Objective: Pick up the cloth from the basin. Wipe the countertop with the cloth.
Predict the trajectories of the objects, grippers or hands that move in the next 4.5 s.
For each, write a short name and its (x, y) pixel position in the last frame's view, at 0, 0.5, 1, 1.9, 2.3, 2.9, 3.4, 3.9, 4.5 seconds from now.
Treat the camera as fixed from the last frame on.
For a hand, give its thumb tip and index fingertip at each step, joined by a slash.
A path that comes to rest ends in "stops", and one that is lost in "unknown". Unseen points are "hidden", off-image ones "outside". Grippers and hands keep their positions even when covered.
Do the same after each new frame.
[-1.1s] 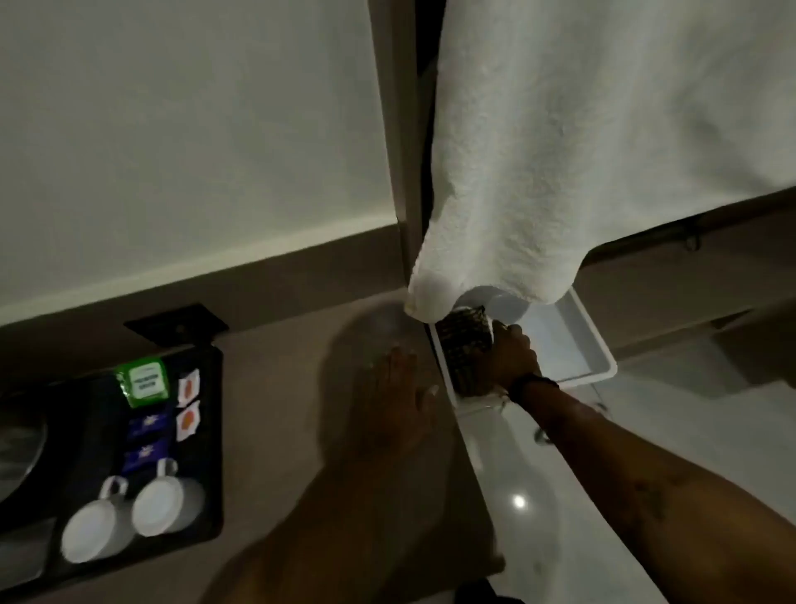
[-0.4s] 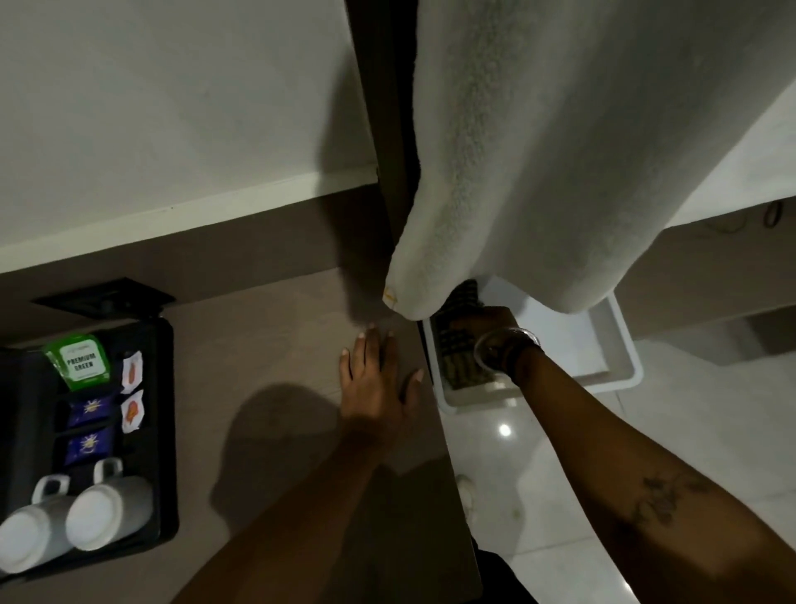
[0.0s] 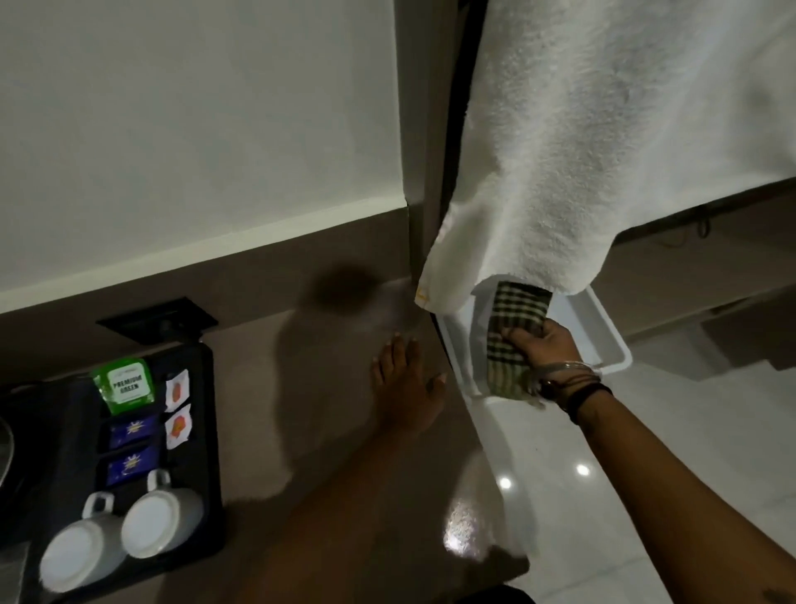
green checkered cloth: (515, 340) (377, 520) (389, 526) (386, 439) (397, 455) (402, 394) (402, 454) (357, 474) (387, 509)
left hand: (437, 372)/(414, 342) outside/(280, 536) outside/(283, 538) outside/(285, 542) outside/(295, 554) outside/(297, 563) outside/(300, 565) outside/(299, 565) outside/(295, 569)
right hand: (504, 337)/(510, 332) (334, 538)/(376, 525) (322, 560)/(363, 490) (331, 445)/(362, 399) (344, 450)/(374, 405) (355, 383)/(382, 347) (357, 436)/(372, 395) (319, 504)/(322, 458) (340, 518)/(351, 467)

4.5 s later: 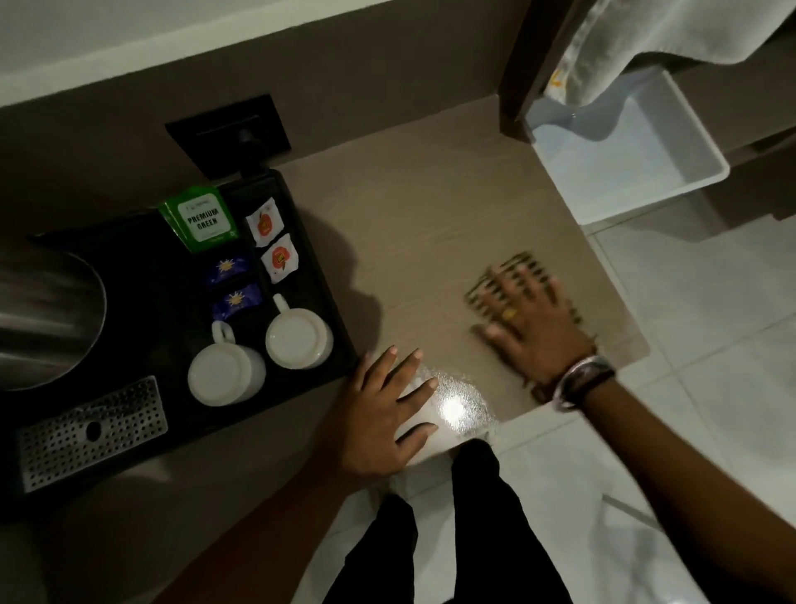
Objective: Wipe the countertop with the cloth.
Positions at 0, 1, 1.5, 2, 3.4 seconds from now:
green checkered cloth: (529, 309) (496, 381) (478, 355) (449, 235) (610, 225)
left hand: (430, 423)/(429, 379) (425, 422)/(423, 382) (424, 423)/(422, 381) (430, 422)/(429, 378) (530, 241)/(508, 219)
right hand: (482, 322)/(476, 283) (442, 415)/(439, 369) (434, 374)/(432, 332) (402, 243)/(407, 210) (629, 203)/(623, 201)

